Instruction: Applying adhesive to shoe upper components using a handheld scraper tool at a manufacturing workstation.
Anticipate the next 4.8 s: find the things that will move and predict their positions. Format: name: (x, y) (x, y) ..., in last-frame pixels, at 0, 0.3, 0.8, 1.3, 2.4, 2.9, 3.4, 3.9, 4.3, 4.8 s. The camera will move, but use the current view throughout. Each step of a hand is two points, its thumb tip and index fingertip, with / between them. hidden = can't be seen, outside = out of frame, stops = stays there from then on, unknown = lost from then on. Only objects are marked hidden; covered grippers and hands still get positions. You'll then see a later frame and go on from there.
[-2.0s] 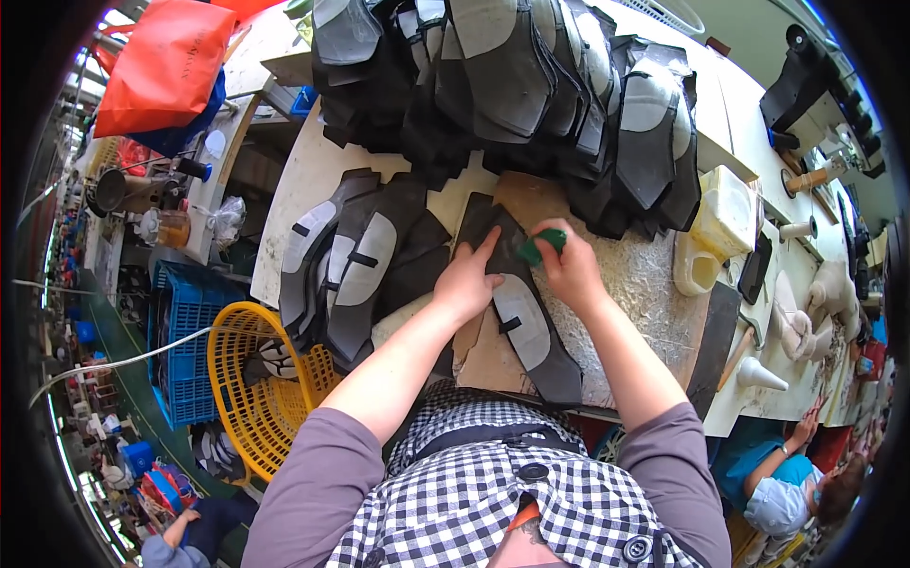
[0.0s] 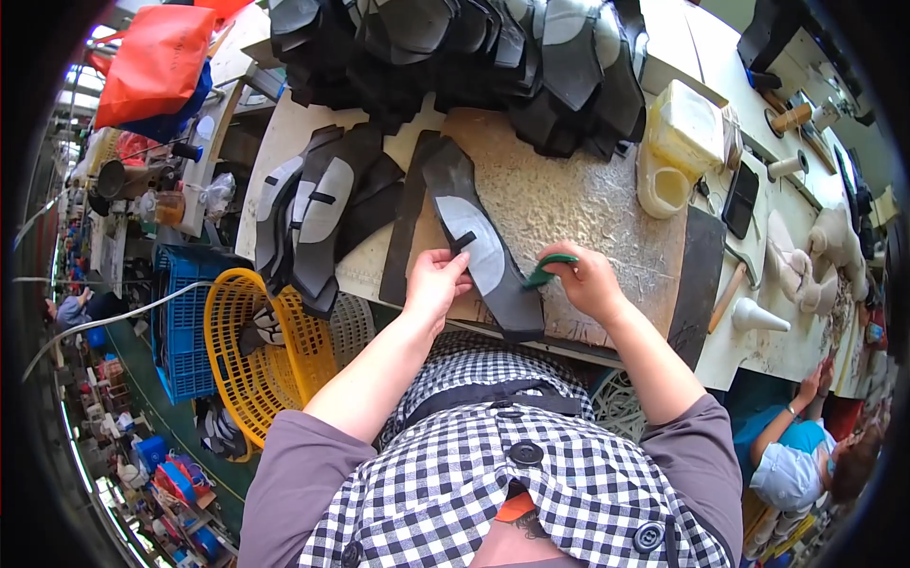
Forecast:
green glue scraper: (547, 268) (552, 268) (485, 235) (545, 255) (574, 280) (572, 251) (477, 260) (601, 288) (688, 195) (602, 194)
black and grey shoe upper piece: (327, 206) (327, 206) (327, 206) (327, 206) (327, 206) (331, 201) (428, 229) (494, 238) (491, 245) (491, 246)
black and grey shoe upper piece: hidden hidden hidden hidden hidden hidden (404, 234) (454, 216) (456, 260) (456, 260)
left hand: (465, 251)/(457, 254) (463, 253)/(461, 251) (469, 258)/(467, 246) (504, 279)/(507, 275) (514, 58)/(490, 32) (338, 244)/(302, 226) (416, 248)/(414, 236) (495, 239)/(429, 200) (484, 209)/(485, 158) (481, 213)/(481, 158)
right hand: (547, 269)/(543, 259) (552, 261)/(549, 250) (495, 221)/(497, 206) (552, 253)/(541, 245) (575, 288)/(567, 274) (570, 244)/(570, 241) (457, 275)/(463, 250) (603, 263)/(601, 250) (687, 193)/(695, 185) (604, 186)/(608, 179)

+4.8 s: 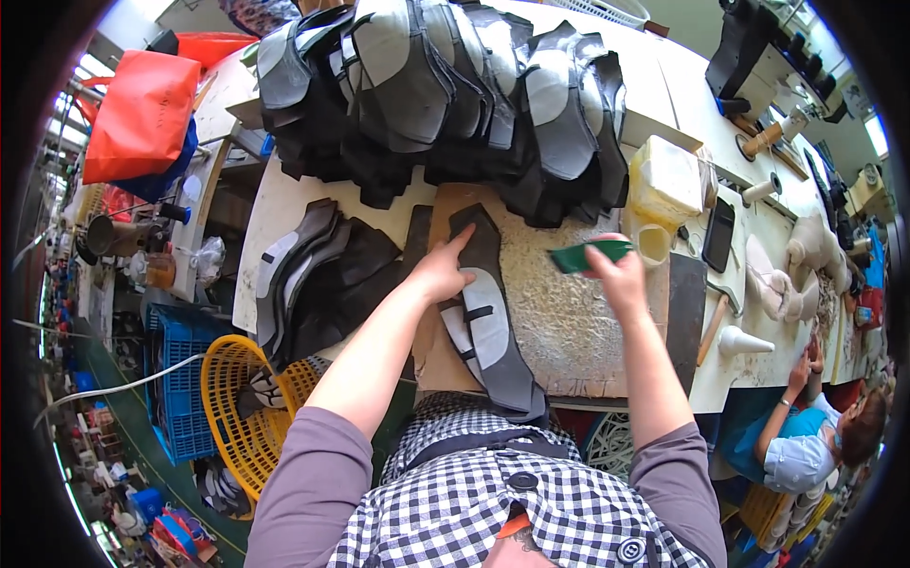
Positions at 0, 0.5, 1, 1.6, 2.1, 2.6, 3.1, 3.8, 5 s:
green glue scraper: (589, 256) (522, 245) (531, 271) (652, 261) (598, 287) (543, 357) (536, 301) (516, 294) (681, 253)
left hand: (475, 284)/(470, 228) (473, 283)/(474, 228) (464, 272)/(473, 224) (460, 296)/(447, 266) (476, 310)/(458, 308) (475, 308)/(457, 309) (488, 326)/(479, 314) (483, 335)/(490, 340) (459, 218)/(457, 203)
right hand: (590, 249)/(593, 240) (526, 235)/(528, 223) (531, 279)/(532, 269) (658, 257)/(657, 244) (599, 277)/(598, 268) (547, 351)/(541, 344) (536, 301)/(542, 283) (523, 289)/(522, 278) (681, 250)/(688, 240)

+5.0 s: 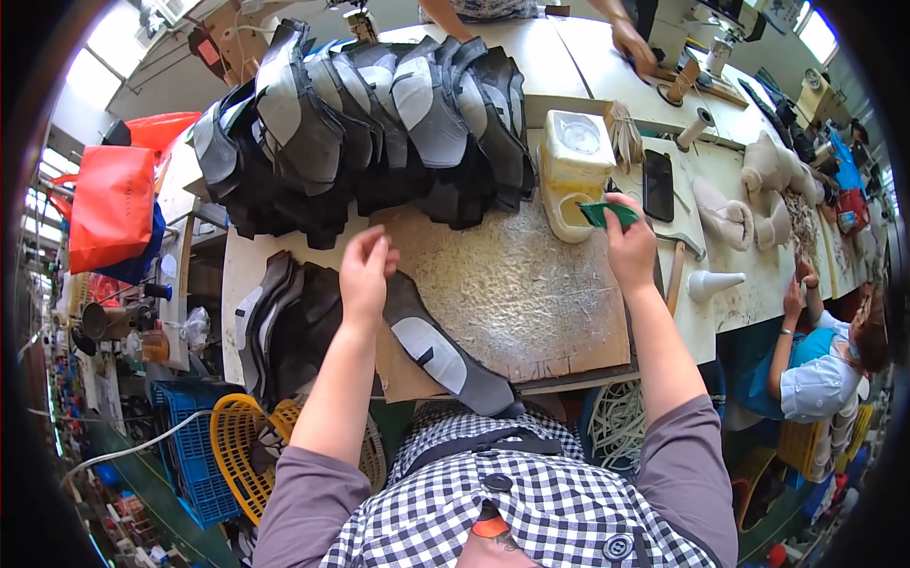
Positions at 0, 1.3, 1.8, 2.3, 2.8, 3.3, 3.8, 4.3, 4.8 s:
green glue scraper: (609, 214) (466, 315) (529, 370) (490, 340) (475, 363) (448, 324) (465, 358) (528, 348) (542, 327)
black and grey shoe upper piece: (431, 351) (432, 351) (430, 354) (426, 351) (423, 348) (425, 345) (426, 346) (428, 347) (335, 348)
left hand: (384, 240)/(382, 228) (407, 324)/(391, 290) (420, 357)/(402, 346) (426, 355)/(414, 356) (428, 355)/(435, 351) (428, 360)/(433, 354) (426, 364)/(431, 355) (453, 369)/(452, 363) (335, 367)/(331, 339)
right hand: (608, 211)/(612, 200) (477, 317)/(468, 309) (528, 371)/(519, 369) (485, 337)/(481, 326) (486, 366)/(470, 366) (446, 325)/(442, 314) (481, 367)/(461, 359) (528, 344)/(524, 336) (548, 321)/(546, 312)

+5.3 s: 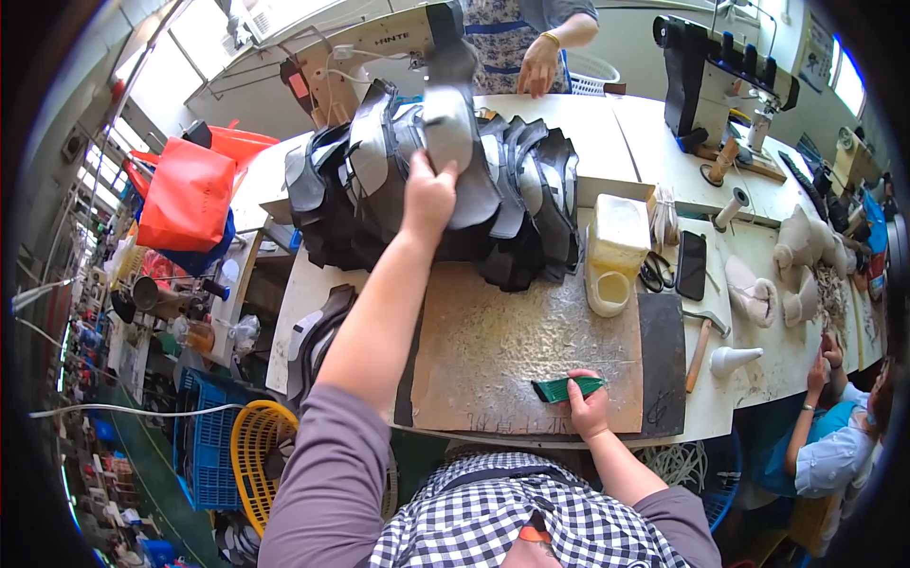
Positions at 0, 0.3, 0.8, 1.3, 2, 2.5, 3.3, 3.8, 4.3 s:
green glue scraper: (567, 388) (578, 384) (602, 376) (447, 396) (376, 392) (412, 394) (401, 403) (397, 378) (406, 379)
stack of grey-patched shoe uppers: (313, 338) (313, 338) (309, 342) (302, 344) (275, 339) (270, 346) stops
stack of black shoe uppers: (367, 349) (367, 349) (367, 349) (367, 349) (352, 373) (372, 364) (358, 382) (366, 378) (379, 369)
black and grey shoe upper piece: hidden hidden hidden hidden hidden hidden (347, 358) (320, 352) (199, 320)
left hand: (452, 168)/(433, 155) (495, 293)/(473, 271) (336, 371)/(295, 348) (311, 354)/(312, 345) (310, 368)/(275, 341) (347, 384)/(340, 370) (332, 383)/(339, 378) (301, 375)/(312, 367) (195, 369)/(197, 358)
right hand: (570, 383)/(571, 376) (581, 379)/(582, 371) (620, 354)/(610, 360) (426, 377)/(429, 377) (381, 388)/(372, 385) (392, 390)/(402, 385) (376, 386)/(386, 385) (379, 389)/(390, 377) (394, 391)/(402, 379)

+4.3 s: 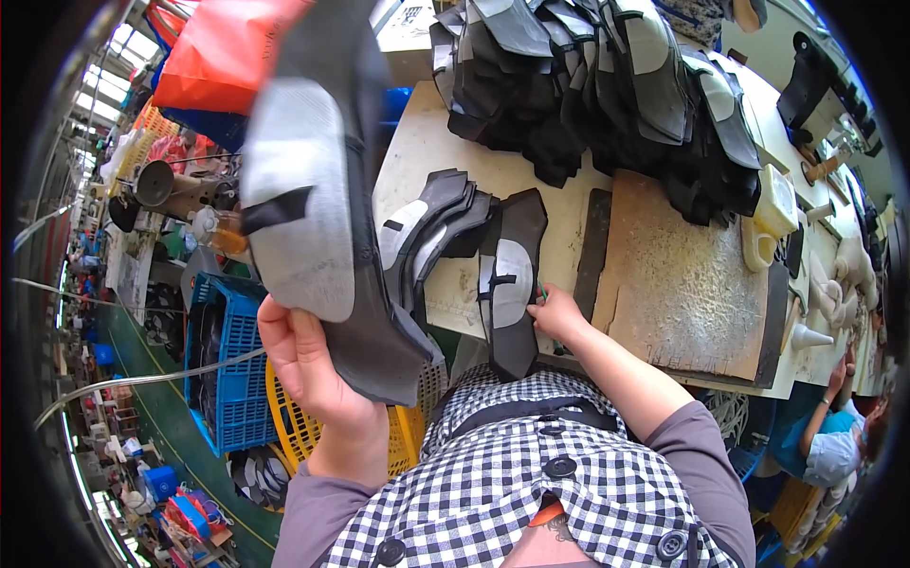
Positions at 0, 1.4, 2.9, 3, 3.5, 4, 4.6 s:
green glue scraper: (540, 295) (548, 333) hidden hidden (605, 227) (609, 294) (699, 294)
stack of grey-patched shoe uppers: (422, 234) (422, 234) (481, 256) (511, 243) (511, 274) (535, 343) (585, 293)
stack of black shoe uppers: (512, 281) (529, 264) (554, 254) (592, 243) (544, 258) (536, 291) (636, 290)
black and grey shoe upper piece: (306, 206) (497, 278) (545, 254) (578, 242) (540, 196) (551, 241) (655, 267)
left hand: (299, 312)/(298, 286) (509, 276)/(502, 255) (483, 262)/(468, 258) (515, 243)/(482, 239) (501, 265)/(495, 267) (534, 298)/(527, 267) (563, 280)/(549, 276)
right hand: (527, 309)/(533, 295) (526, 346)/(534, 331) (559, 301)/(582, 284) (591, 288)/(605, 263) (577, 252)/(567, 226) (593, 317)/(577, 284) (688, 312)/(674, 285)

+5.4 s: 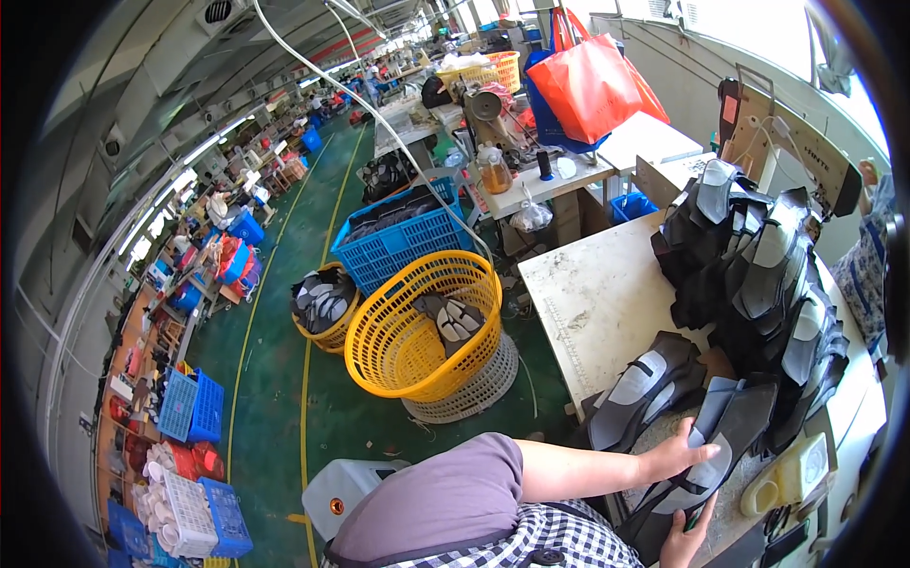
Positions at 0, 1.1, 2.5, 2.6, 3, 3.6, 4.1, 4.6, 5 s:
green glue scraper: (692, 517) (771, 506) (702, 466) (686, 487) (695, 522) (742, 514) (667, 513) (687, 501) (692, 512)
black and grey shoe upper piece: (707, 466) (658, 463) (652, 466) (650, 463) (660, 461) (662, 457) (661, 458) (661, 460) (668, 459)
left hand: (715, 452)/(699, 420) (686, 455)/(698, 426) (668, 442)/(689, 415) (669, 440)/(689, 412) (671, 440)/(679, 407) (651, 470)/(665, 441) (649, 472)/(659, 442) (651, 469)/(646, 461) (654, 477)/(655, 466)
right hand: (679, 509)/(713, 487) (774, 506)/(781, 503) (704, 470)/(712, 461) (686, 489)/(696, 480) (691, 517)/(701, 513) (750, 509)/(756, 506) (670, 513)/(675, 505) (685, 502)/(695, 494) (695, 512)/(707, 504)

